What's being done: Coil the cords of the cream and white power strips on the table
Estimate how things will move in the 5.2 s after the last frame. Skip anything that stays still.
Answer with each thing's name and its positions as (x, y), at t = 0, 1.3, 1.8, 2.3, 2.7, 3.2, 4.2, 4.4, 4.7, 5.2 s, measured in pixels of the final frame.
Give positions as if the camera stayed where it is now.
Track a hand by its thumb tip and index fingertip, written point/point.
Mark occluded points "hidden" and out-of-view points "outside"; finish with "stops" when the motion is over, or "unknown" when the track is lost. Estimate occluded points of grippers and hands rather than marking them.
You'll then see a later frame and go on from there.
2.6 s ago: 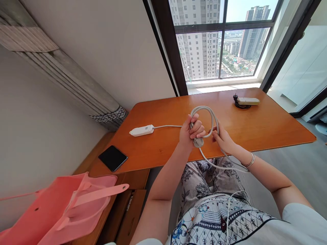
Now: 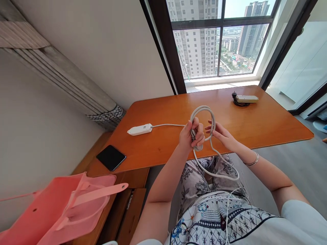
white power strip with cord: (141, 129) (141, 128) (140, 129) (140, 129) (140, 129) (141, 129) (141, 129) (140, 129) (141, 129) (132, 129)
left hand: (187, 113)/(192, 127) (202, 126)/(199, 138) (202, 129)/(199, 140) (198, 126)/(198, 141) (197, 124)/(198, 140) (200, 126)/(198, 141) (181, 121)/(189, 136) (185, 124)/(191, 137) (182, 129)/(189, 140) (135, 145)/(158, 149)
right hand: (210, 133)/(205, 126) (217, 124)/(212, 116) (219, 123)/(210, 123) (216, 125)/(214, 132) (220, 121)/(210, 123) (219, 122)/(216, 131) (209, 153)/(208, 143) (210, 149)/(209, 146) (212, 150)/(210, 144) (218, 155)/(218, 153)

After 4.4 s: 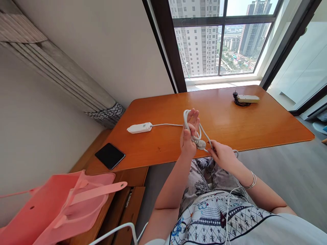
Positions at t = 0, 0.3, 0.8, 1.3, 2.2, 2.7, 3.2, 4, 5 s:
white power strip with cord: (140, 128) (140, 128) (131, 128) (149, 128) (156, 126) (148, 130) stops
left hand: (186, 124)/(191, 137) (183, 129)/(189, 140) (135, 145)/(157, 148) (64, 157)/(118, 158) (108, 126)/(139, 142) (169, 116)/(176, 135) (161, 115)/(176, 131) (202, 132)/(204, 135) (212, 132)/(212, 138)
right hand: (210, 149)/(209, 146) (212, 150)/(210, 144) (218, 155)/(218, 153) (226, 151)/(223, 137) (231, 126)/(228, 123) (214, 125)/(216, 108) (204, 140)/(201, 122) (208, 142)/(199, 135) (214, 143)/(209, 142)

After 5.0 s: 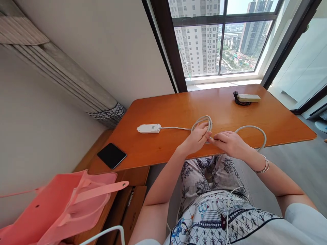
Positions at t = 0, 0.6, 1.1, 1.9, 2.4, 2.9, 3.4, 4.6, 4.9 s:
white power strip with cord: (149, 129) (150, 128) (150, 127) (151, 127) (155, 129) (176, 133) (205, 133) (288, 116) (177, 125)
left hand: (212, 132)/(213, 138) (209, 133)/(208, 146) (202, 126)/(200, 138) (201, 125)/(203, 131) (187, 131)/(189, 138) (147, 121)/(155, 132) (146, 119)/(151, 126) (128, 129)/(134, 131) (145, 125)/(150, 131)
right hand: (214, 143)/(209, 142) (214, 136)/(203, 128) (220, 135)/(211, 134) (221, 132)/(216, 133) (231, 122)/(230, 123) (261, 96)/(260, 96) (264, 101)/(266, 102) (282, 79)/(288, 75) (251, 103)/(256, 101)

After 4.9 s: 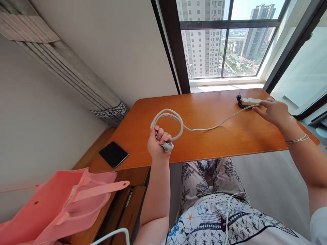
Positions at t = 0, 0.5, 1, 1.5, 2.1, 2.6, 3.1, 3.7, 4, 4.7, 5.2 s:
white power strip with cord: (181, 126) (286, 129) (280, 123) stops
left hand: (150, 125)/(155, 131) (179, 129)/(182, 135) (189, 137)/(192, 140) (194, 134)/(194, 146) unknown
right hand: (255, 108)/(259, 105) (224, 123)/(228, 110) (214, 130)/(211, 138) (216, 127)/(214, 136) (221, 132)/(216, 137) (218, 132)/(216, 138) (217, 133)/(214, 140) (215, 135)/(212, 140) (214, 136)/(216, 141) (216, 133)/(216, 140) (217, 131)/(215, 142)

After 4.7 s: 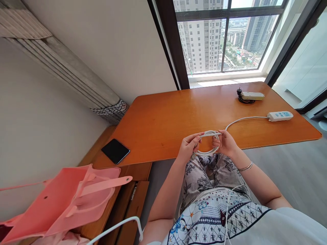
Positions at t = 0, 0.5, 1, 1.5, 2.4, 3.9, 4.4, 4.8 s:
white power strip with cord: (280, 116) (279, 115) (279, 115) (269, 122) (265, 124) (222, 121) (200, 113) (202, 116)
left hand: (201, 136)/(204, 134) (201, 133)/(204, 142) (198, 131)/(203, 141) (191, 127)/(198, 136) (199, 128)/(201, 132) (200, 131)/(200, 134) (203, 132)/(203, 129) (206, 139)/(205, 128)
right hand: (216, 128)/(215, 135) (216, 126)/(215, 137) (221, 129)/(219, 127) (217, 135)/(211, 133) (218, 128)/(218, 132) (235, 123)/(234, 130) (224, 127)/(222, 129) (220, 131)/(219, 133)

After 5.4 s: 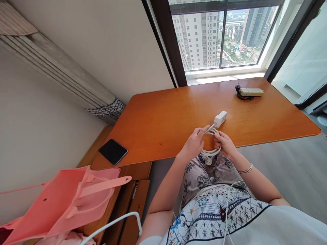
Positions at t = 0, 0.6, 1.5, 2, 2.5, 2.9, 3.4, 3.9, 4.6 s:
white power strip with cord: (220, 118) (219, 120) (218, 119) (231, 127) (229, 139) (227, 142) (228, 142) (216, 142) (216, 143)
left hand: (203, 142)/(211, 127) (200, 140)/(209, 126) (199, 130)/(203, 125) (197, 128)/(201, 124) (195, 124)/(198, 120) (195, 124)/(198, 120) (192, 122)/(194, 120) (181, 121)/(187, 120) (183, 123)/(188, 123)
right hand: (213, 134)/(213, 134) (212, 135)/(212, 121) (208, 132)/(206, 127) (210, 132)/(209, 130) (216, 140)/(205, 127) (209, 135)/(204, 125) (210, 137)/(207, 121) (211, 140)/(208, 123) (211, 136)/(208, 133)

